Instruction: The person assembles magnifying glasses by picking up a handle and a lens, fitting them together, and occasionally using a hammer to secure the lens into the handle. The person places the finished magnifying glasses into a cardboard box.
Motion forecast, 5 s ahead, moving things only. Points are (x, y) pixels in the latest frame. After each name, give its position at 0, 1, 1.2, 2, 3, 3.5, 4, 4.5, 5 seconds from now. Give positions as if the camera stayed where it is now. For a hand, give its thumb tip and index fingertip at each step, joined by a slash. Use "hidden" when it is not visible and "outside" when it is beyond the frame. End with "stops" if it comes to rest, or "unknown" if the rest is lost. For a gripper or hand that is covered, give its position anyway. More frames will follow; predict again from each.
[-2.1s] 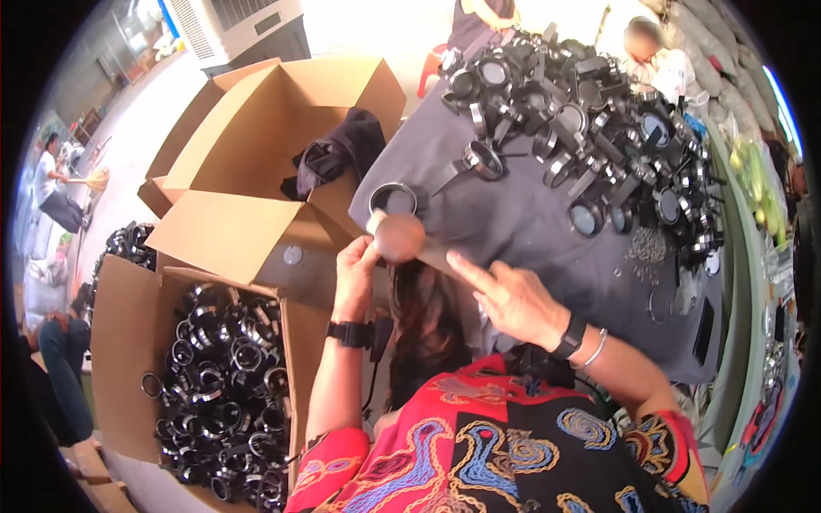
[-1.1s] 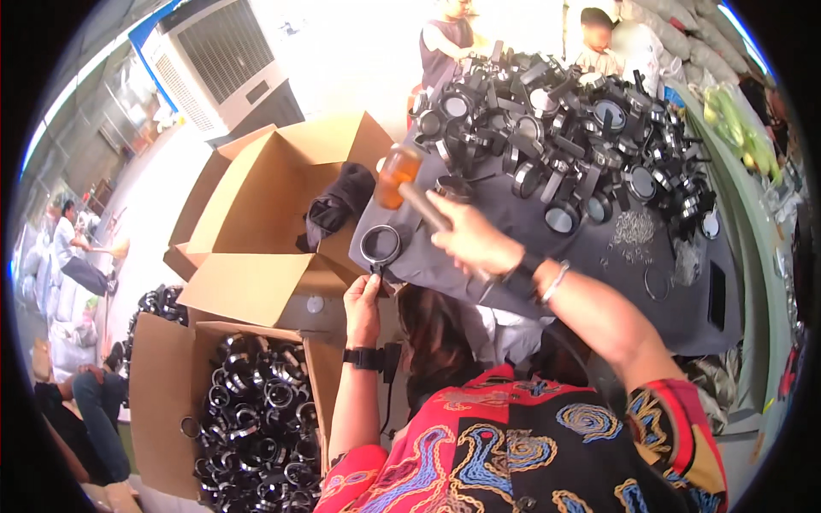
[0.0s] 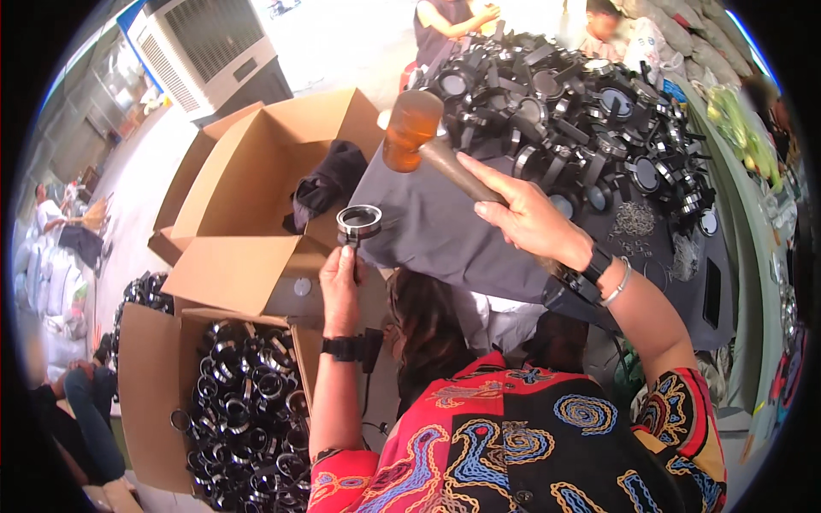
amber-headed mallet: (430, 151) (420, 212) (426, 207) (402, 172) (697, 270) (699, 275) stops
left hand: (346, 246)/(356, 268) (367, 261)/(377, 275) (367, 260)/(379, 272) (356, 268)/(366, 276) unknown
right hand: (479, 207)/(461, 152) (450, 254)/(444, 206) (459, 271)/(453, 217) (428, 208)/(419, 168) (672, 291)/(679, 296) (677, 286)/(683, 294) unknown

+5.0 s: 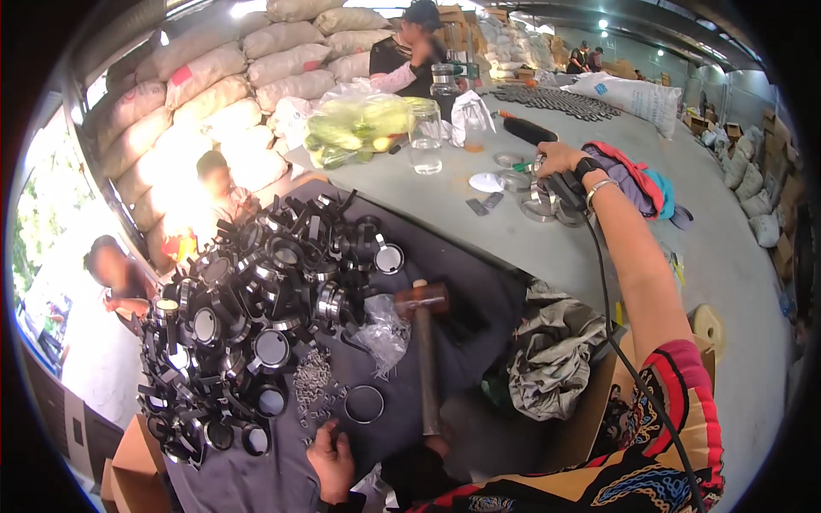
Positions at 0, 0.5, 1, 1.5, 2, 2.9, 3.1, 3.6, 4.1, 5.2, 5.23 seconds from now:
silver metal ring: hidden hidden (509, 157) (469, 215) (374, 440) (308, 448) stops
left hand: (342, 437)/(335, 424) (343, 436)/(337, 423) (347, 440)/(344, 431) (345, 434)/(341, 425) (351, 449)/(357, 434) (274, 440)/(270, 424) (242, 472)/(238, 462) (306, 502)/(304, 496) (329, 489)/(329, 486) outside outside
right hand: (539, 179)/(537, 157) (544, 160)/(536, 151) (500, 166)/(509, 164) (483, 197)/(472, 184) (381, 437)/(368, 425) (611, 442)/(617, 443) (584, 464)/(597, 458) (569, 435)/(592, 417) (571, 443)/(573, 438) (558, 494)/(563, 491) (561, 492)/(567, 489)

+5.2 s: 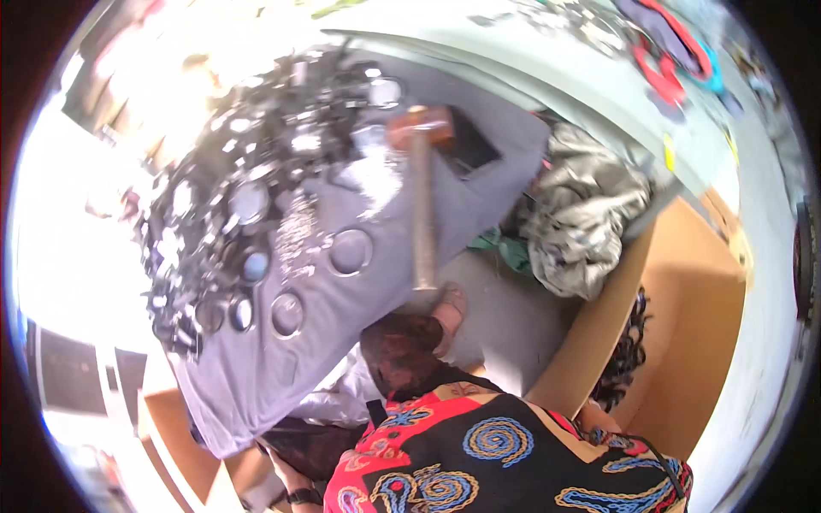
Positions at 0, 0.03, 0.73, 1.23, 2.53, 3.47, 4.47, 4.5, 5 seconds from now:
bunch of black ring handles: hidden hidden (660, 313) (283, 407) (242, 466) (275, 283) (300, 225) (303, 223) (316, 220)
black plastic ring handle: hidden hidden hidden hidden hidden hidden (264, 234) (265, 232) (188, 335)
left hand: (269, 444)/(282, 434) (269, 444)/(281, 436) (303, 419)/(306, 399) (265, 475)/(264, 440) (207, 458)/(216, 434) (267, 316)/(255, 308) (249, 223)/(241, 212) (245, 223)/(238, 213) (178, 328)/(178, 318)
right hand: (570, 385)/(576, 382) (574, 383)/(580, 380) (641, 353)/(652, 325) (349, 444)/(311, 429) (284, 477)/(270, 475) (319, 342)/(297, 312) (306, 265)/(303, 216) (307, 261)/(308, 208) (350, 255)/(332, 207)

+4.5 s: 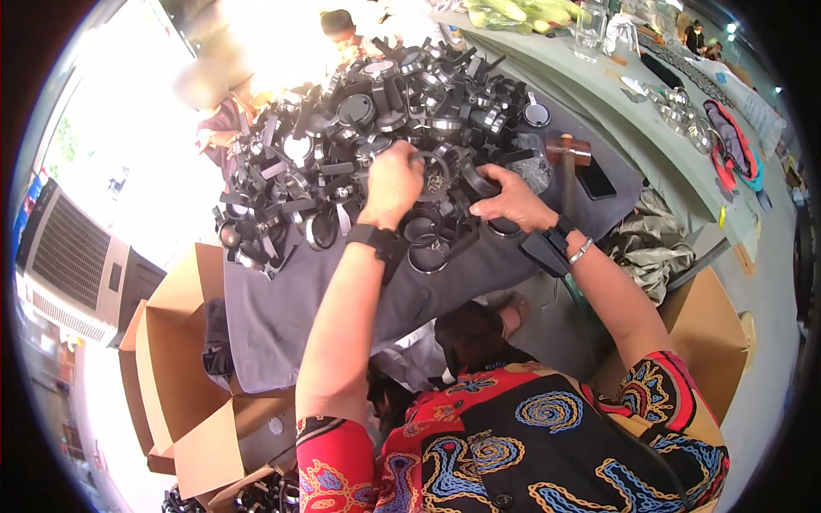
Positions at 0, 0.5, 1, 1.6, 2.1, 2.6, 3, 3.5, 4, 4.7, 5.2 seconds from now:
silver metal ring: (428, 253) (428, 253) (428, 253) (428, 253) (412, 233) (347, 312) (340, 317) (316, 332) (291, 355) (306, 359) (279, 333)
bunch of black ring handles: (470, 183) (479, 186) (487, 189) stops
black plastic ring handle: (432, 177) (302, 233) (331, 314) (336, 328) (292, 357) (293, 358) (294, 357) (293, 358) (294, 361) (313, 356) (283, 334)
left hand: (419, 161)/(413, 151) (297, 220)/(297, 212) (335, 298)/(334, 280) (318, 361)/(331, 356) (302, 382)/(311, 388) (308, 384)/(317, 388) (311, 383)/(321, 387) (311, 382)/(322, 388) (315, 380)/(325, 385) (326, 361)/(336, 371) (318, 385)/(328, 387)
right hand: (471, 210)/(471, 176) (500, 221)/(494, 182) (340, 306)/(339, 297) (368, 316)/(385, 304) (420, 238)/(424, 239) (373, 324)/(373, 306) (371, 317)/(330, 295) (350, 339)/(303, 306) (320, 364)/(295, 333) (287, 350)/(269, 333) (284, 373)/(275, 354)

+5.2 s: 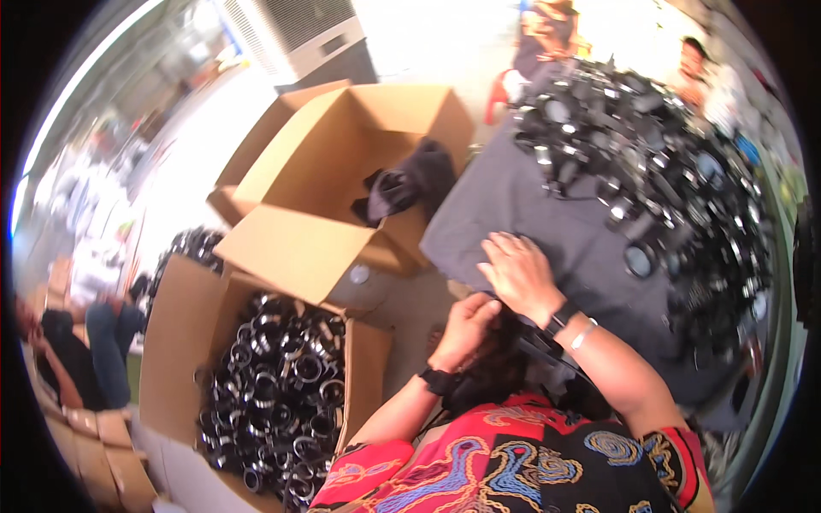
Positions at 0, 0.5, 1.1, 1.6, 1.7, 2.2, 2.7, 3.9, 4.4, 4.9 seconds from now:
silver metal ring: (530, 239) (534, 197) stops
black plastic ring handle: (528, 241) (526, 197) (536, 196) stops
black plastic ring handle: hidden (695, 322) (690, 318) (717, 331) (688, 317) (639, 259) (546, 240) (527, 271) stops
left hand: (496, 303)/(500, 314) (492, 191)/(485, 208) (479, 189)/(470, 165) (630, 316)/(633, 295) (661, 363)/(661, 321) (617, 288)/(596, 305) (526, 259)/(516, 283) (501, 291)/(503, 310) stops
right hand: (484, 266)/(491, 243) (586, 315)/(596, 296) (695, 322)/(701, 323) (713, 331)/(718, 338) (691, 320)/(698, 322) (783, 362)/(785, 360) unknown

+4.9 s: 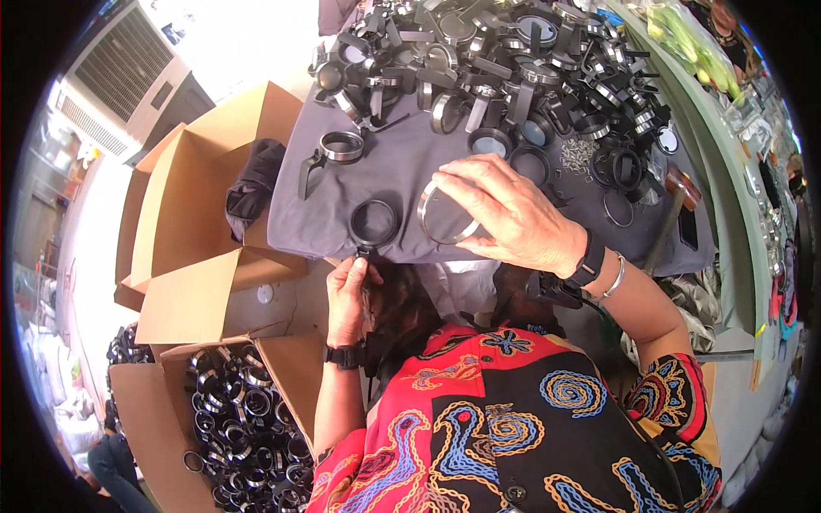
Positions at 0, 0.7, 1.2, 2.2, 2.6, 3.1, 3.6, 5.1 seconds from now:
black plastic ring handle: (372, 224) (371, 225) (371, 226) (377, 228) (380, 229) (377, 238) (374, 244) (351, 151)
silver metal ring: (449, 210) (437, 208) (425, 217) (420, 204) (420, 201) (375, 233) (374, 239) (352, 147)
left hand: (362, 258)/(373, 276) (359, 259)/(372, 276) (361, 259)/(375, 276) (364, 257)/(374, 279) (364, 260)/(375, 281) (366, 262)/(379, 285) (367, 264)/(376, 287) (385, 213)/(387, 200)
right hand: (469, 239)/(440, 178) (438, 238)/(447, 181) (442, 250)/(417, 161) (439, 208)/(398, 184) (441, 218)/(399, 185) (400, 240)/(355, 226) (392, 242)/(368, 232) (660, 198)/(668, 190)

